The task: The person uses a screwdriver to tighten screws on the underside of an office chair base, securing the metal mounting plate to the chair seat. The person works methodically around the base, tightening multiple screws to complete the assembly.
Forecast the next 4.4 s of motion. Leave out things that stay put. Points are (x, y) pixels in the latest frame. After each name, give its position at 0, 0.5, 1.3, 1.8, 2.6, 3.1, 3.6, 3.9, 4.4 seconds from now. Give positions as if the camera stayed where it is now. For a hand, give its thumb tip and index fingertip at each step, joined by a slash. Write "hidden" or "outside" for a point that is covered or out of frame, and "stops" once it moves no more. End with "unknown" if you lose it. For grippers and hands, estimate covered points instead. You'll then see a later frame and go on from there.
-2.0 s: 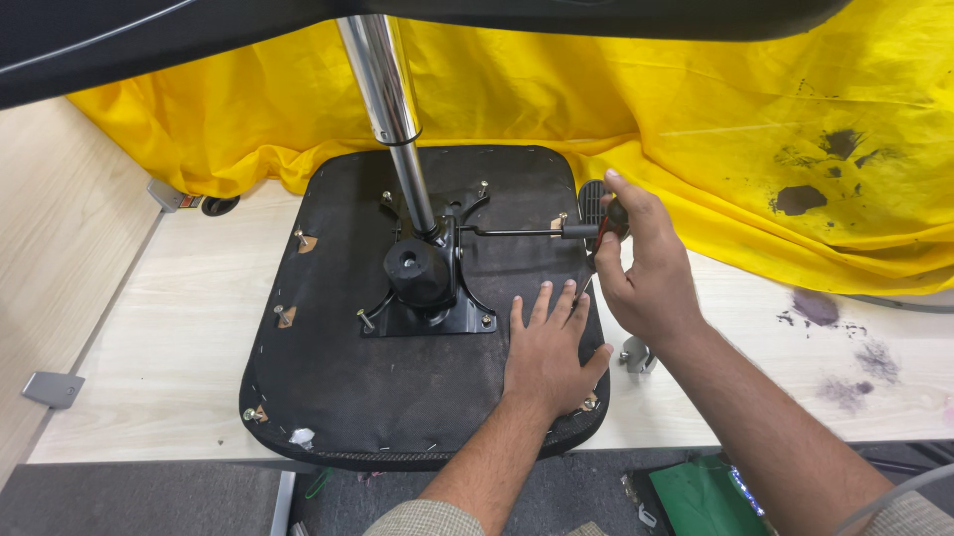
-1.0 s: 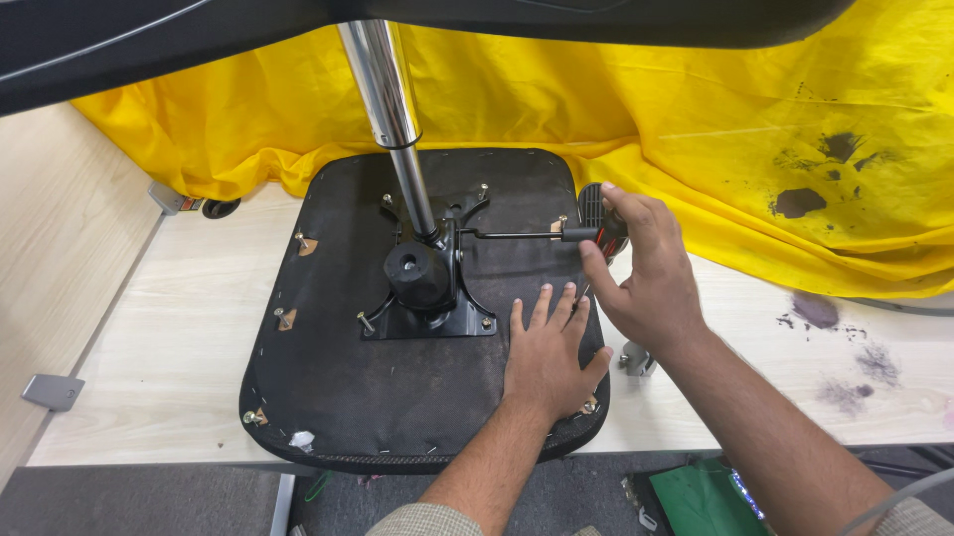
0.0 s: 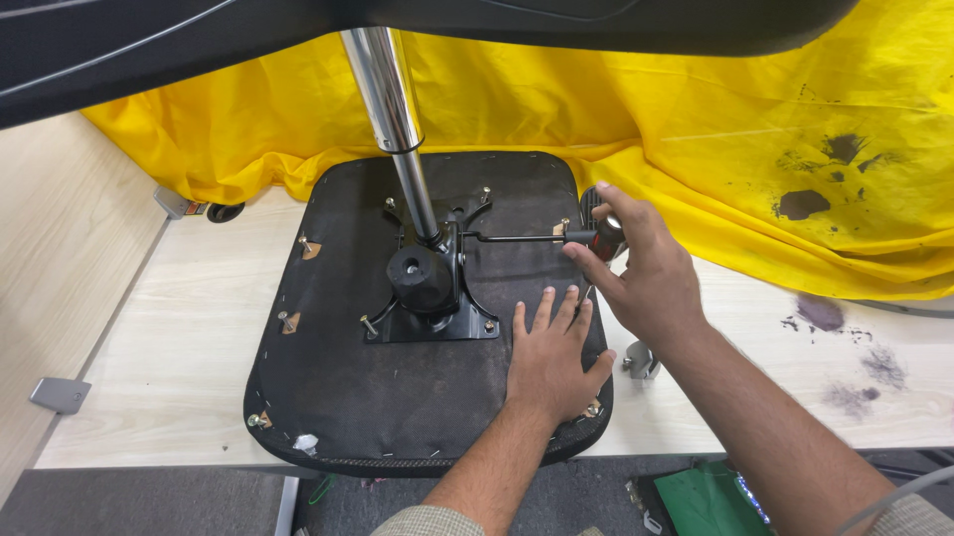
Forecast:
right hand: (574, 255)/(605, 192) (576, 250)/(594, 190) (584, 256)/(593, 196) (581, 251)/(599, 197) (590, 249)/(597, 184) (591, 252)/(605, 189) (593, 247)/(610, 182) (593, 246)/(614, 195) (602, 240)/(625, 183)

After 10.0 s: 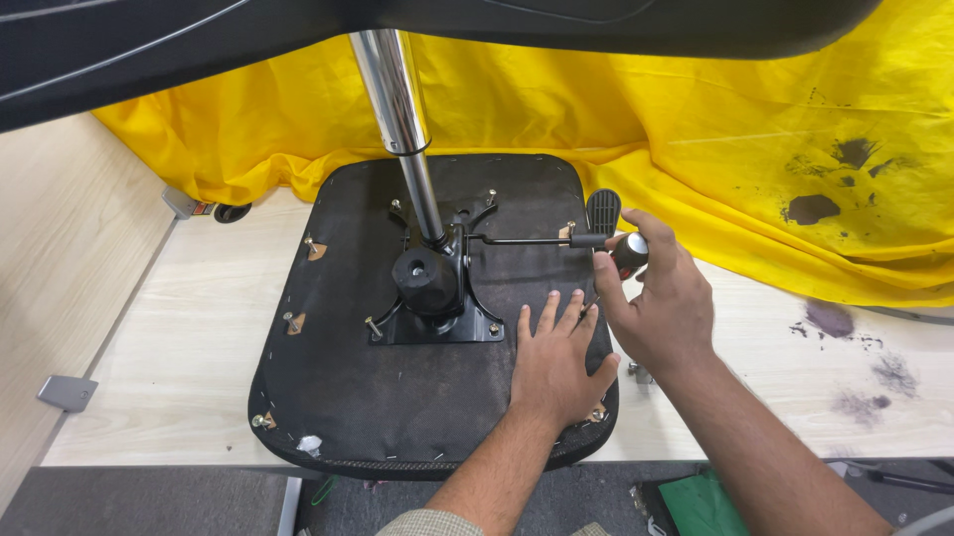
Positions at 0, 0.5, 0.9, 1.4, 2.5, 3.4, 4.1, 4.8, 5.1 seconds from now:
black and red screwdriver: (622, 264) (619, 256) (609, 257) (637, 262) (687, 348) (652, 405) (596, 428) (630, 360) (663, 271)
left hand: (613, 359)/(588, 309) (612, 357)/(588, 306) (612, 357)/(586, 305) (611, 356)/(586, 308) (606, 360)/(581, 309) (613, 451)/(584, 344) (548, 477)/(554, 373) (467, 514)/(485, 414) (501, 480)/(472, 407)
right hand: (602, 262)/(631, 215) (611, 255)/(629, 190) (608, 261)/(622, 196) (615, 253)/(635, 231) (640, 333)/(664, 353) (602, 392)/(621, 410) (557, 435)/(585, 445) (583, 356)/(596, 365) (629, 241)/(639, 268)

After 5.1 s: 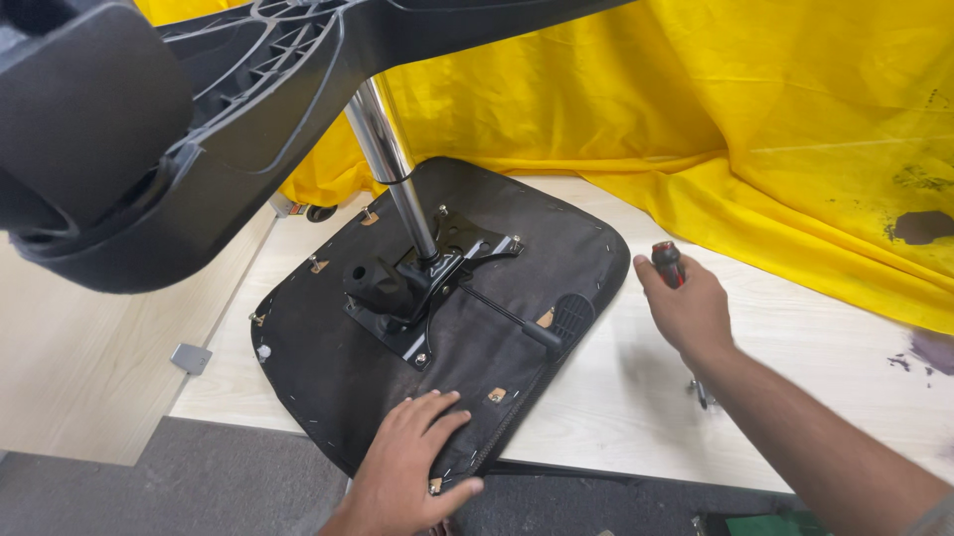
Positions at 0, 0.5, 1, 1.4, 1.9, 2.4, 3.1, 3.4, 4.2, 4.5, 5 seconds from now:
black and red screwdriver: (678, 295) (635, 271) (637, 273) (644, 283) (633, 353) (629, 386) (626, 385) (627, 383) (567, 340) (512, 312) (479, 318)
black office chair: (429, 293) (430, 300) (429, 293) (427, 297) (412, 289) (416, 281) (409, 287) (408, 285) (385, 293) stops
left hand: (473, 491)/(460, 417) (476, 376)/(406, 351) (498, 373)/(409, 343) (487, 385)/(407, 339) (416, 402)/(369, 322) (400, 380)/(373, 304) (486, 417)/(452, 382) (474, 418)/(450, 397) (424, 396)/(437, 371) (414, 376)/(424, 358) (457, 381)/(466, 364)
right hand: (638, 261)/(655, 290) (596, 249)/(614, 257) (595, 255)/(612, 257) (591, 268)/(628, 283) (575, 337)/(618, 364) (567, 364)/(624, 362) (564, 362)/(616, 359) (567, 360)/(616, 361) (569, 280)/(560, 303) (504, 288)/(513, 281) (471, 302)/(479, 287)

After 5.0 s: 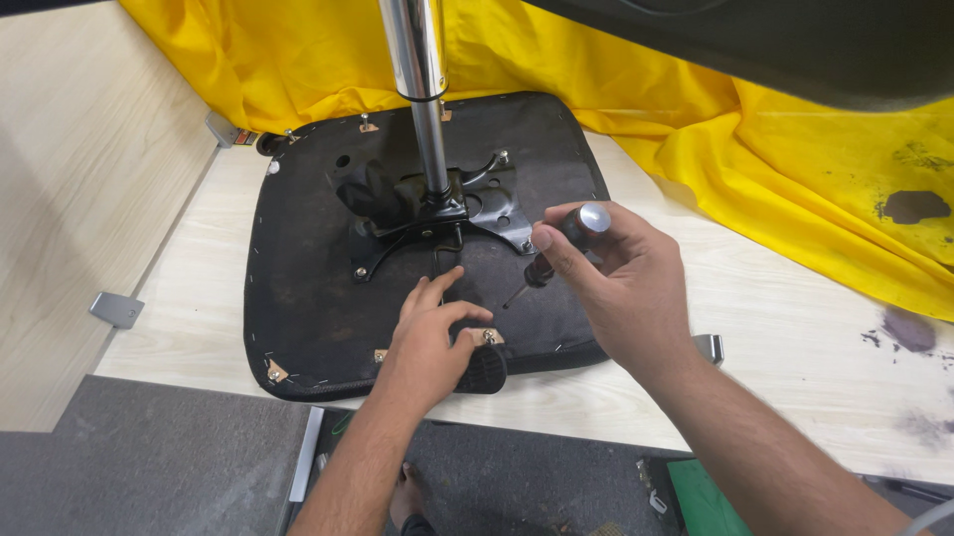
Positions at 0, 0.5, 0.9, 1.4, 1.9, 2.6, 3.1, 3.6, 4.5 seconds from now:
black and red screwdriver: (546, 264) (539, 281) (536, 285) (536, 285) (534, 290) (533, 291) (502, 280) (491, 275) (486, 272)
left hand: (483, 336)/(491, 319) (491, 346)/(496, 338) (490, 337)/(490, 289) (493, 342)/(493, 316) (493, 346)/(493, 328) (495, 340)/(494, 331) (491, 335)/(493, 324) stops
right hand: (543, 244)/(545, 229) (537, 258)/(536, 244) (534, 261)/(533, 250) (534, 260)/(533, 251) (532, 268)/(531, 257) (530, 270)/(530, 258) (483, 278)/(486, 234) (473, 291)/(476, 230) (468, 290)/(462, 229)

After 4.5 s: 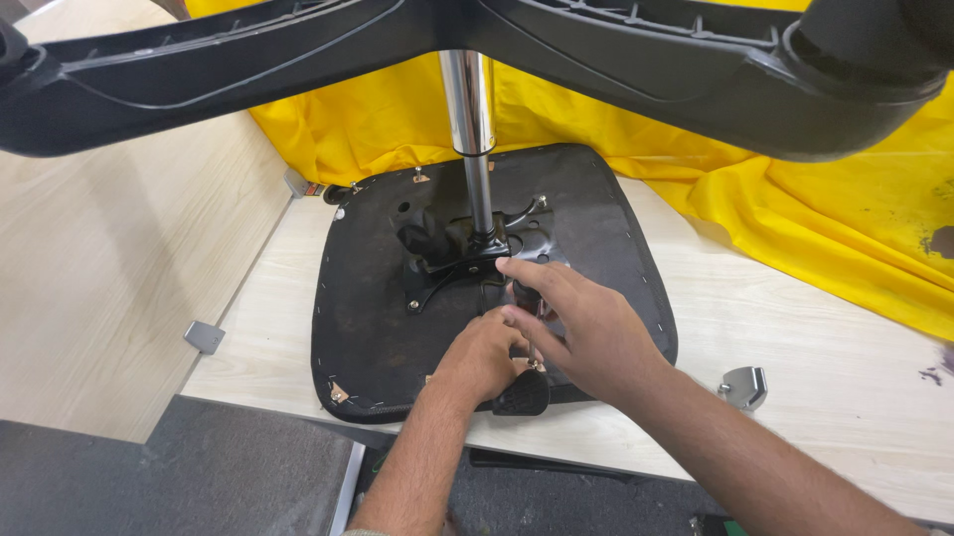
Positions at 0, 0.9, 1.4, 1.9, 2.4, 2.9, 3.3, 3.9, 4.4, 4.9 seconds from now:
black and red screwdriver: (526, 305) (530, 309) (532, 315) (533, 307) (534, 304) (528, 320) (523, 310) (485, 290) (512, 311) (524, 299)
left hand: (534, 369)/(530, 354) (534, 371)/(528, 347) (528, 368)/(525, 343) (529, 372)/(519, 346) (526, 372)/(521, 362) (531, 376)/(520, 347) (519, 376)/(517, 363) (510, 368)/(511, 360) (516, 367)/(517, 360) (518, 367)/(517, 361)
right hand: (510, 322)/(504, 267) (520, 330)/(509, 262) (535, 330)/(527, 278) (518, 333)/(532, 260) (517, 323)/(520, 259) (506, 337)/(517, 267) (498, 314)/(513, 259) (500, 291)/(488, 240) (515, 315)/(519, 247) (511, 308)/(514, 248)

